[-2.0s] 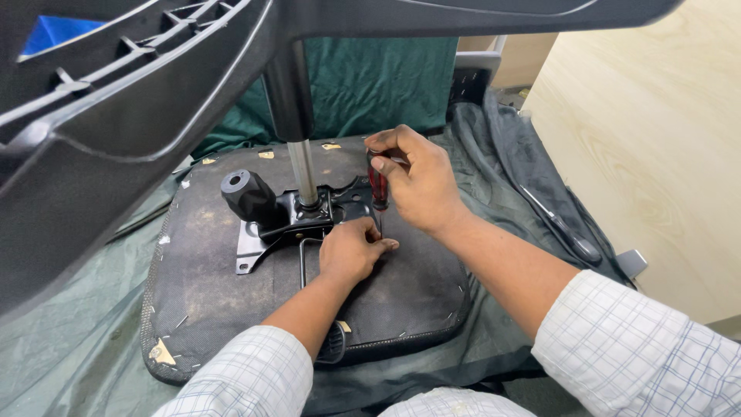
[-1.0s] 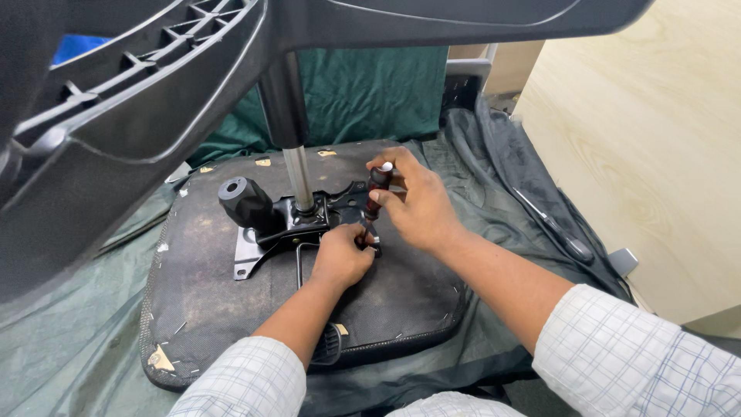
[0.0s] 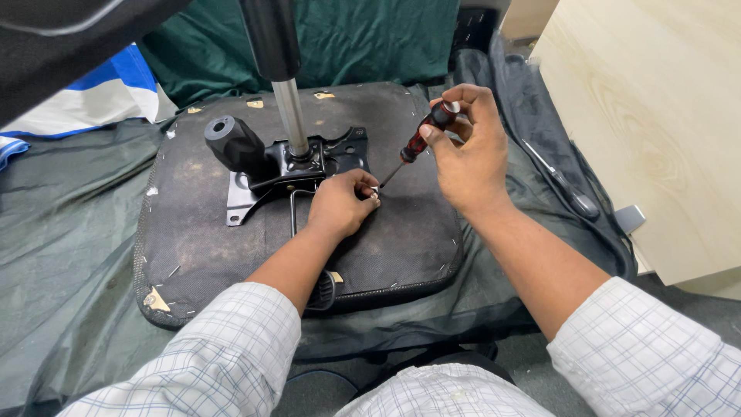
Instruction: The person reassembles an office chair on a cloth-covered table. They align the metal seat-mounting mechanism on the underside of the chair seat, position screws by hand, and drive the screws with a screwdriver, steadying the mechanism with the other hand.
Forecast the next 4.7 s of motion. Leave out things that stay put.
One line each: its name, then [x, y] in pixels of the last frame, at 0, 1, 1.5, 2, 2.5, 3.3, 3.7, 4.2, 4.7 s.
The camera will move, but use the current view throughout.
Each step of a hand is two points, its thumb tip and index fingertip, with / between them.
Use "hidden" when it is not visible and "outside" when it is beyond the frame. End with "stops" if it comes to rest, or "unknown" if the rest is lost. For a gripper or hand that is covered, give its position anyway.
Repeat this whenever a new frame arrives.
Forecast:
red and black screwdriver: [415, 147] [385, 151] [375, 148] [374, 149] [376, 148] [377, 145] [373, 148] [365, 150] [366, 146]
right hand: [424, 131]/[448, 97] [382, 136]/[389, 105] [376, 115]/[373, 98] [360, 119]/[371, 103] [344, 121]/[378, 94] [376, 104]/[382, 90] [359, 114]/[374, 106] [341, 119]/[366, 105] [357, 114]/[364, 93]

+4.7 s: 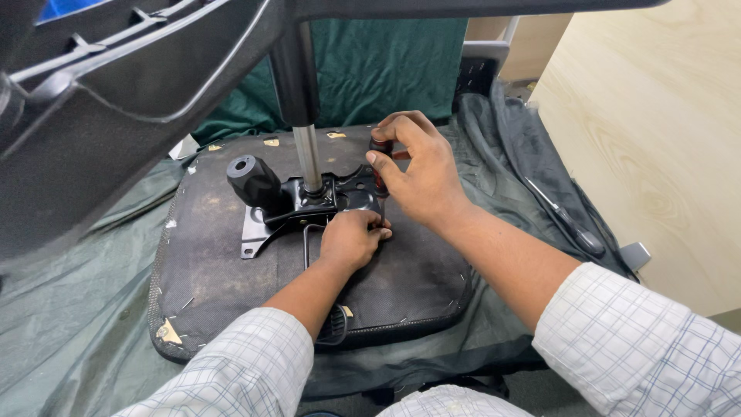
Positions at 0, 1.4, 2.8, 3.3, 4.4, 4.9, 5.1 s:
right hand: [373, 156]/[379, 137] [377, 152]/[385, 132] [385, 146]/[390, 137] [379, 159]/[391, 148] [379, 166]/[394, 150] [382, 157]/[385, 145] [375, 163]/[382, 149]

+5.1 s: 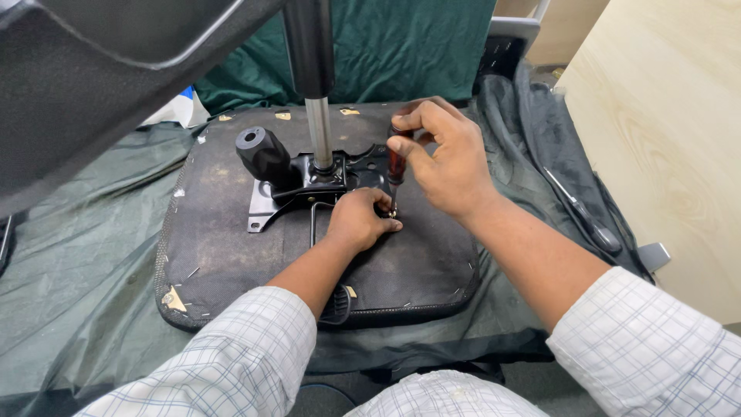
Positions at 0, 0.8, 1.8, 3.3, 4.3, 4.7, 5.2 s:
right hand: [391, 140]/[398, 125] [392, 133]/[400, 126] [382, 134]/[395, 123] [400, 125]/[413, 121] [391, 111]/[396, 104] [391, 122]/[389, 117] [392, 139]/[398, 139]

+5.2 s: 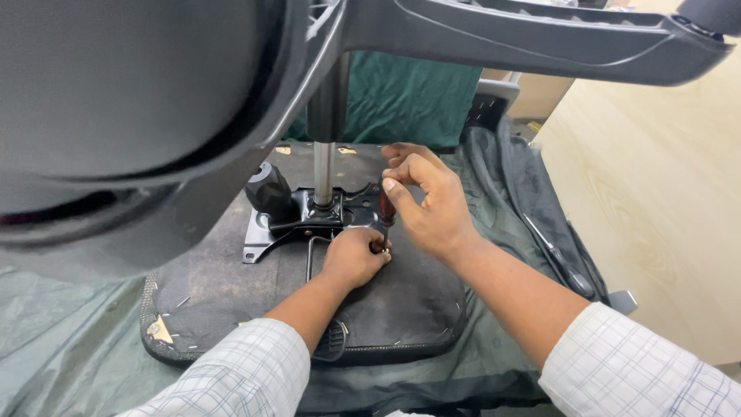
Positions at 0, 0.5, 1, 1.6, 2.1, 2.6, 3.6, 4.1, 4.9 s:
right hand: [389, 183]/[394, 183] [387, 187]/[402, 178] [390, 185]/[416, 178] [405, 178]/[404, 167] [407, 185]/[405, 177] [401, 188]/[424, 181] [408, 180]/[408, 170] [414, 181]/[413, 170] [403, 183]/[405, 177]

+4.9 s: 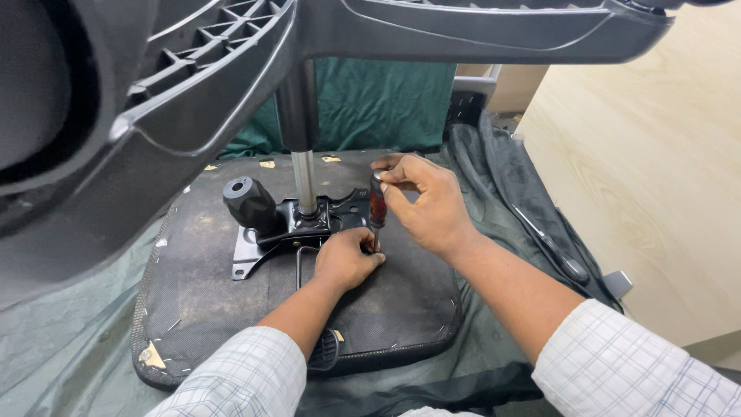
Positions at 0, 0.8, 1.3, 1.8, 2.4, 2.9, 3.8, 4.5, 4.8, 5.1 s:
red and black screwdriver: [377, 212] [385, 205] [382, 210] [379, 215] [374, 214] [381, 211] [395, 212] [385, 196] stops
left hand: [383, 259]/[371, 251] [383, 262]/[373, 249] [384, 261]/[373, 249] [384, 261]/[373, 251] [389, 246]/[375, 242] [385, 244]/[382, 241] [384, 252]/[374, 249] [384, 246]/[383, 243] [386, 245]/[382, 243] [398, 247]/[387, 245]
right hand: [384, 186]/[386, 180] [395, 177]/[393, 156] [383, 174]/[393, 171] [376, 185]/[387, 186] [373, 190]/[374, 174] [379, 188]/[390, 177] [389, 190]/[380, 175] [375, 188]/[388, 163] [402, 166]/[400, 154] [390, 167]/[395, 155]

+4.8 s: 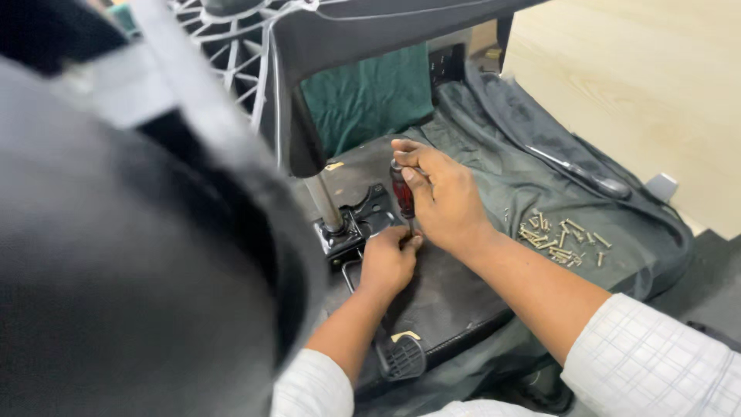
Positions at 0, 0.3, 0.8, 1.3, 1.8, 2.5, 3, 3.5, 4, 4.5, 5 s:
red and black screwdriver: [405, 200] [404, 202] [410, 206] [412, 214] [390, 208] [393, 205] [398, 208] [396, 190] [393, 173] [398, 200] [403, 206]
black five-legged chair base with gas cylinder: [272, 58] [272, 58] [272, 58] [272, 58] [251, 83] [242, 80] [246, 78] [250, 81] [239, 82] [258, 114] [258, 114]
left hand: [422, 239]/[417, 237] [434, 237]/[423, 237] [431, 238]/[419, 242] [431, 237]/[418, 239] [416, 231]/[409, 235] [418, 230]/[411, 234] [419, 229]/[411, 234] [418, 230]/[412, 232] [416, 229]/[411, 220] [426, 227]/[416, 231] [427, 243]/[418, 237]
right hand: [412, 168]/[405, 156] [399, 173]/[400, 159] [404, 180]/[392, 155] [387, 197]/[401, 174] [309, 163]/[305, 131] [304, 163]/[285, 133] [301, 165]/[298, 126] [307, 159]/[306, 126] [301, 160]/[305, 128] [380, 173]/[381, 151] [398, 176]/[393, 160]

